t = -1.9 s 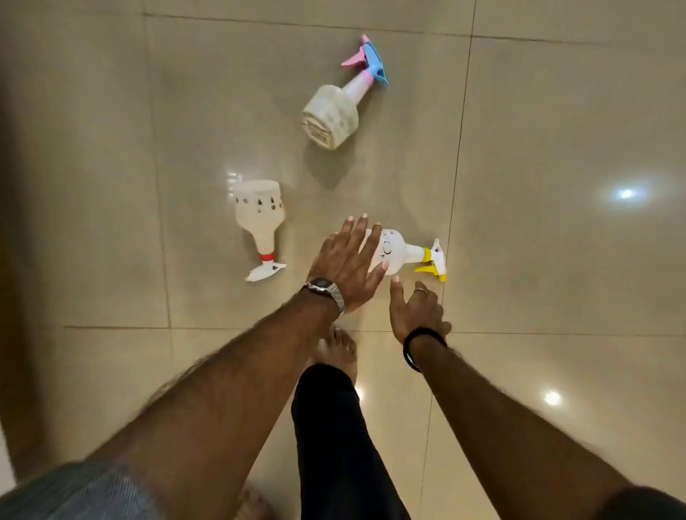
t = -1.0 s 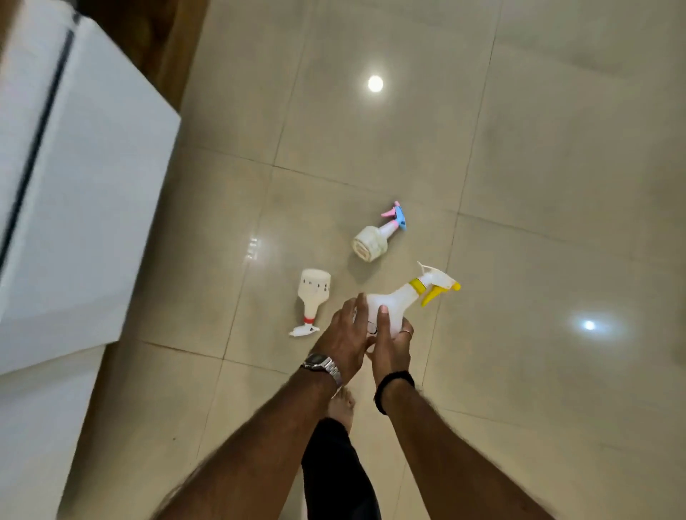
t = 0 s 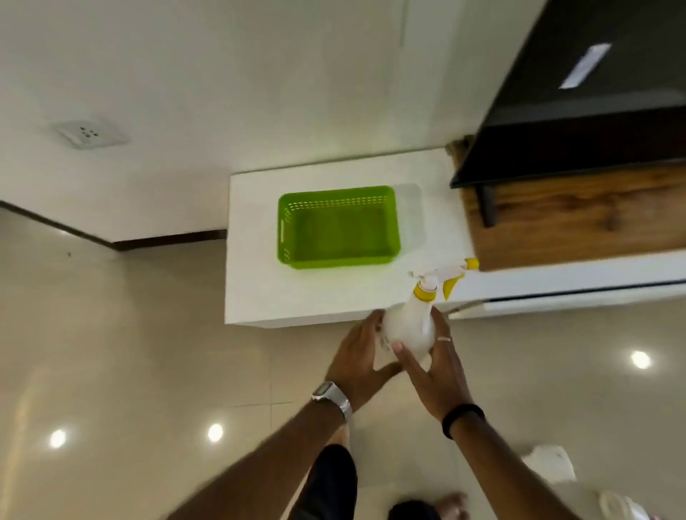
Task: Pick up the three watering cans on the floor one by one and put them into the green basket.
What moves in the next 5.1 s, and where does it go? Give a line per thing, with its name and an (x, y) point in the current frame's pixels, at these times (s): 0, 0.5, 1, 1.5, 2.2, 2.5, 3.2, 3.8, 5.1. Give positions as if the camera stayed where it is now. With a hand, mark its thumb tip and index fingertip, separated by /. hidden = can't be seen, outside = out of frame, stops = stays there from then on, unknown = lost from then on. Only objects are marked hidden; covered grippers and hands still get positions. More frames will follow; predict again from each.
spray bottle with yellow trigger: (416, 316) (313, 211) (296, 236) (296, 243) stops
spray bottle with blue and pink head: (622, 508) (622, 508) (622, 508) (622, 508) (622, 508) (622, 508) (622, 508) outside (449, 240)
left hand: (404, 358)/(379, 309) (301, 272)/(283, 236) (286, 289)/(275, 257) (286, 302)/(280, 272) (412, 408)/(407, 369) (549, 451)/(551, 412) outside/(656, 512) outside/(633, 506) (440, 271)/(412, 232)
right hand: (392, 335)/(422, 296) (297, 235)/(329, 202) (280, 260)/(309, 238) (293, 269)/(329, 234) (465, 444)/(476, 402) outside/(622, 486) outside outside (435, 252)/(451, 235)

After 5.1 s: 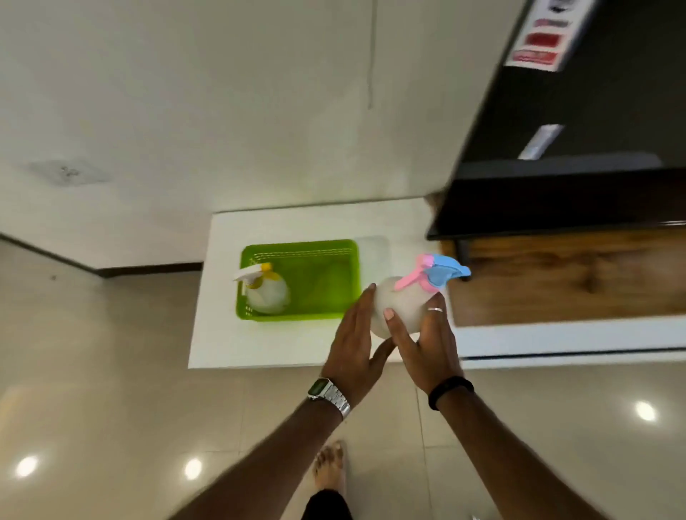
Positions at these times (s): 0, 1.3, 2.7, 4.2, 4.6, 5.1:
spray bottle with blue and pink head: (407, 298) (300, 290) stops
spray bottle with red collar: outside outside outside (486, 467) (385, 332) (340, 249)
left hand: (394, 333)/(369, 289) (293, 365)/(283, 319) outside/(537, 513) (456, 440)/(458, 506) (338, 327)/(354, 363) (298, 332)/(294, 310)
right hand: (389, 313)/(408, 294) (304, 312)/(331, 276) outside (472, 511)/(493, 467) (356, 337)/(377, 319) (329, 247)/(349, 255)

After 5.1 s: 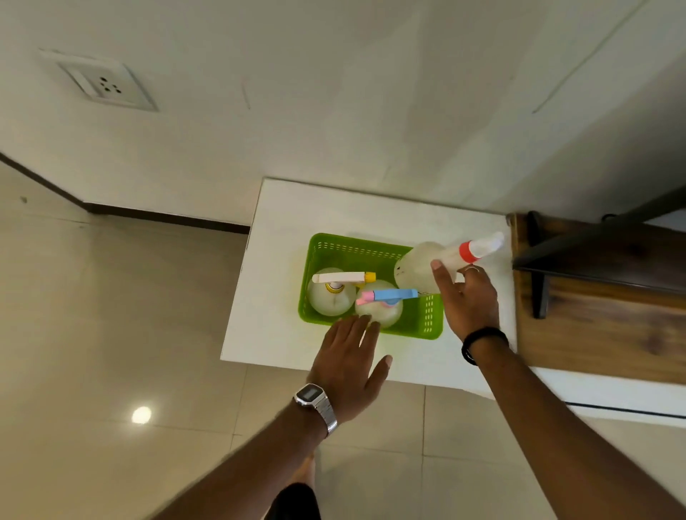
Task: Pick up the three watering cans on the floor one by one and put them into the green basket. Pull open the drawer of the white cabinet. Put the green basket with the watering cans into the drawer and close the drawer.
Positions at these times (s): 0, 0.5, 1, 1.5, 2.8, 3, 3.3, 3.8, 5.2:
spray bottle with red collar: (435, 265) (417, 273) stops
white cabinet drawer: hidden hidden hidden hidden (362, 393) (365, 407) (362, 436) (359, 471) (360, 492)
left hand: (385, 357)/(373, 326) (370, 368)/(363, 325) (364, 380)/(362, 327) (266, 423)/(240, 399) (350, 461)/(330, 415) (347, 494)/(328, 442) outside/(320, 498) outside (304, 299)/(313, 295)
right hand: (436, 265)/(446, 274) (409, 280)/(432, 274) (415, 292)/(448, 275) (394, 462)/(413, 411) (387, 463)/(402, 418) (389, 494)/(401, 445) outside/(400, 498) outside (440, 324)/(446, 302)

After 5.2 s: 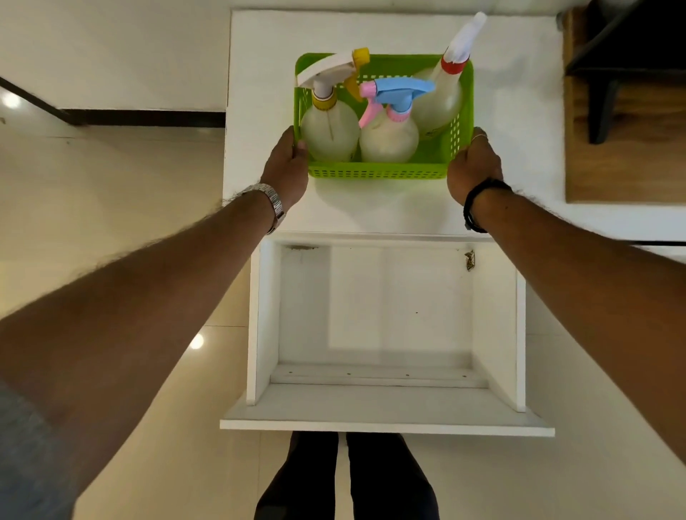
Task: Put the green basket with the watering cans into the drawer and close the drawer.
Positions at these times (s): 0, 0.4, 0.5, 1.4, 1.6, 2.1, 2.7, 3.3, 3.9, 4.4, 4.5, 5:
spray bottle with yellow trigger: (328, 122) (324, 163) (319, 199) (309, 362) (313, 358) (304, 349) (292, 349) (292, 349) (294, 315) (294, 271) (291, 259) hidden
spray bottle with blue and pink head: (390, 128) (385, 175) (381, 209) (355, 368) (357, 363) (343, 355) (330, 357) (330, 357) (333, 321) (338, 280) (340, 269) hidden
spray bottle with red collar: (442, 94) (435, 136) (431, 167) (392, 337) (390, 333) (372, 329) (359, 332) (359, 332) (360, 298) (361, 255) (361, 245) hidden
green plastic basket: (384, 117) (380, 156) (375, 186) (352, 351) (353, 348) (339, 342) (327, 344) (327, 344) (328, 310) (329, 268) (329, 259) hidden
white cabinet drawer: (386, 338) (386, 338) (386, 338) (386, 338) (386, 338) (386, 338) (386, 338) (391, 348) (390, 322) (393, 293) (393, 281) (391, 240)
left hand: (300, 145)/(312, 143) (293, 191)/(302, 176) (290, 219)/(296, 197) (282, 384)/(292, 359) (296, 378)/(306, 367) (277, 334)/(287, 345) (262, 358)/(272, 365) (329, 445)/(341, 405) (326, 385)/(332, 336) (328, 329)/(333, 276) (328, 316)/(332, 261) (325, 241)/(343, 190)
right hand: (468, 154)/(475, 132) (464, 205)/(458, 186) (461, 231)/(454, 209) (410, 388)/(409, 370) (406, 381)/(407, 364) (390, 370)/(392, 360) (386, 377)/(392, 355) (397, 426)/(390, 403) (404, 387)/(401, 339) (404, 327)/(402, 277) (405, 314)/(403, 265) (403, 242)/(408, 194)

